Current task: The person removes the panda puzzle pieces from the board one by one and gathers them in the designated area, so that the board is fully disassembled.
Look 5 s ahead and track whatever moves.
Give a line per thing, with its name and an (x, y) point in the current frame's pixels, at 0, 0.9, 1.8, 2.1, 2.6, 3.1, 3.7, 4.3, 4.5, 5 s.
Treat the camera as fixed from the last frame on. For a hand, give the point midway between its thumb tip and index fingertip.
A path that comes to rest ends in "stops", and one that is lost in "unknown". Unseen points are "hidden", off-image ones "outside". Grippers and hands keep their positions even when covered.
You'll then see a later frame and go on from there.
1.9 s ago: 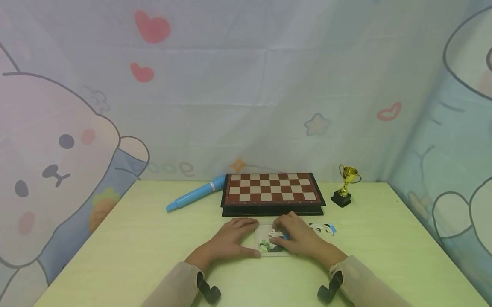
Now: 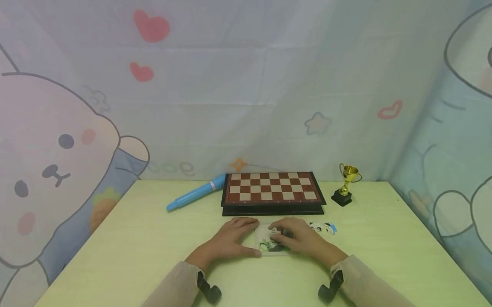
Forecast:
black and white panda face puzzle piece: (274, 232) (293, 227) (321, 235) (321, 236) (321, 239) (322, 242) stops
right hand: (268, 227) (284, 224) (313, 230) (312, 231) (312, 232) (313, 233) (313, 229) (290, 228) (276, 230) (277, 232)

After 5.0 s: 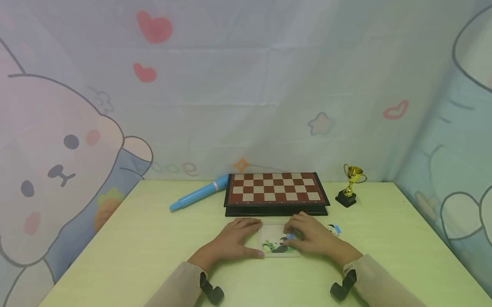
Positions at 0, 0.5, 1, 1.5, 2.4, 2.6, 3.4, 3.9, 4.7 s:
blue and black panda edge puzzle piece: (288, 238) (288, 238) (288, 237) (288, 235) (289, 232) (292, 229) (335, 231) (344, 238) (342, 241)
right hand: (280, 233) (280, 233) (280, 232) (280, 231) (281, 228) (283, 226) (322, 226) (331, 232) (331, 234)

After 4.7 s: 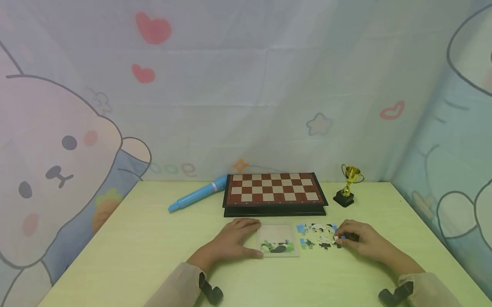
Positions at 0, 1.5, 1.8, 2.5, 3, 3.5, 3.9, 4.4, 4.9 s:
green bamboo corner puzzle piece: (267, 246) (267, 246) (267, 244) (265, 241) (272, 235) (303, 248) (312, 261) stops
right hand: (329, 234) (260, 238) (261, 238) (260, 237) (264, 232) (295, 240) (301, 250) (301, 250) (294, 237)

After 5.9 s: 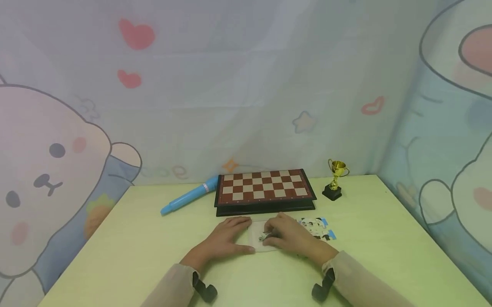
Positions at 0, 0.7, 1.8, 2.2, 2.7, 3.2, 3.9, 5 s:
black panda body puzzle piece: (267, 237) (267, 235) (320, 250) stops
right hand: (261, 233) (263, 229) (313, 242) (312, 245) (312, 236) (305, 228) (274, 234) (274, 230)

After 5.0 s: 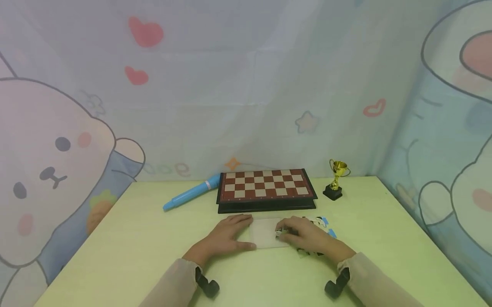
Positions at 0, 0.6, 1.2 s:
green grass corner puzzle piece: (281, 233) (324, 227) (338, 245)
right hand: (275, 228) (312, 224) (327, 236)

